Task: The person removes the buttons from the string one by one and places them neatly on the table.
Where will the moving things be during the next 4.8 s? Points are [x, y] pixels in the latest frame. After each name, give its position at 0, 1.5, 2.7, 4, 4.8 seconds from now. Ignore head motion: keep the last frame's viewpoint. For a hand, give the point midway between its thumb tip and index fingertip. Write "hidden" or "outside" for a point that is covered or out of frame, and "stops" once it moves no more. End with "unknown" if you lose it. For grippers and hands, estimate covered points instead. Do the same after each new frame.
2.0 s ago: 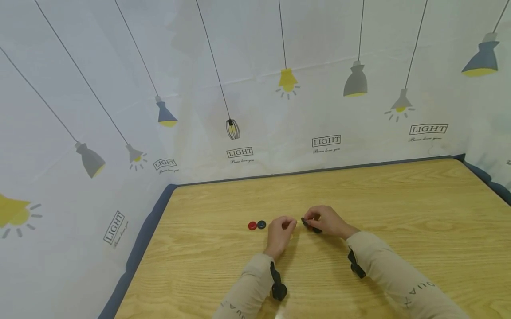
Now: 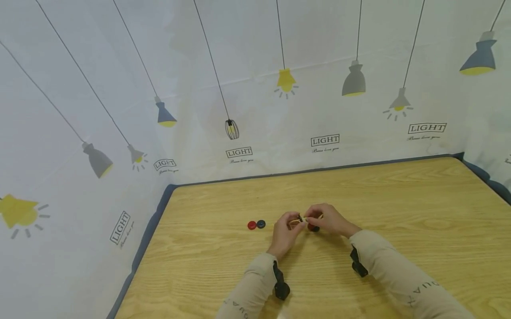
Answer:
black button: [300, 218] [270, 217] [248, 216] [242, 225] [242, 226]
yellow string: [302, 222] [291, 218] [284, 219] [287, 225] [287, 225]
left hand: [301, 214] [272, 213] [251, 213] [246, 221] [248, 217]

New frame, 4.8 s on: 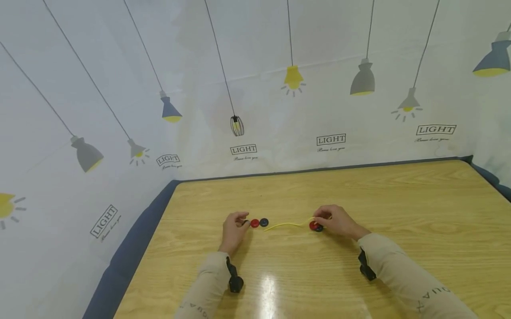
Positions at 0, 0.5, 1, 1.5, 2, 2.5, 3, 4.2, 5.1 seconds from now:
yellow string: [291, 224] [298, 225] [308, 217] [309, 219] [308, 217] [292, 228] [292, 228] [301, 230] [301, 231]
left hand: [251, 215] [288, 215] [306, 214] [306, 216] [303, 214] [309, 216] [307, 217] [304, 217] [303, 218]

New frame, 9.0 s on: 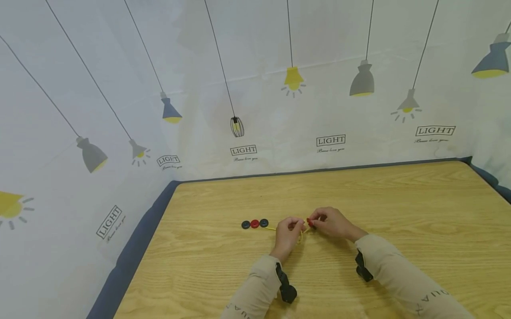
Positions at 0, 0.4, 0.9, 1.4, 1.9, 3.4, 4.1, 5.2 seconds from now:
red button: [310, 222] [308, 221] [305, 220] [305, 222] [295, 220] [260, 226] [243, 225] [235, 225]
yellow string: [301, 233] [302, 231] [305, 232] [306, 232] [305, 223] [294, 226] stops
left hand: [302, 218] [305, 218] [307, 217] [305, 219] [297, 217] [264, 223] [247, 221] [240, 222]
right hand: [309, 219] [308, 218] [307, 217] [309, 218] [312, 219] [318, 221] stops

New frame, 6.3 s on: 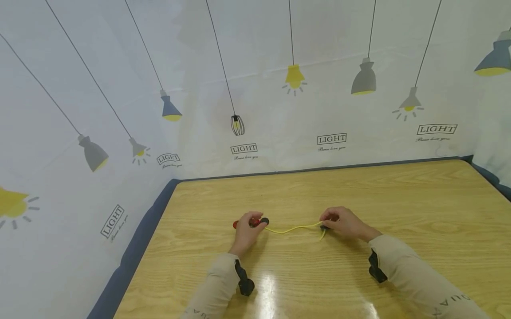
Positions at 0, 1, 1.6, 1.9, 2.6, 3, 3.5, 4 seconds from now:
yellow string: [295, 228] [300, 230] [299, 231] [308, 226] [308, 234] [307, 236] stops
left hand: [265, 215] [313, 222] [314, 219] [309, 221] [310, 220] stops
right hand: [319, 219] [314, 218] [313, 221] [315, 220] [311, 219] [313, 220] [315, 223] [310, 223]

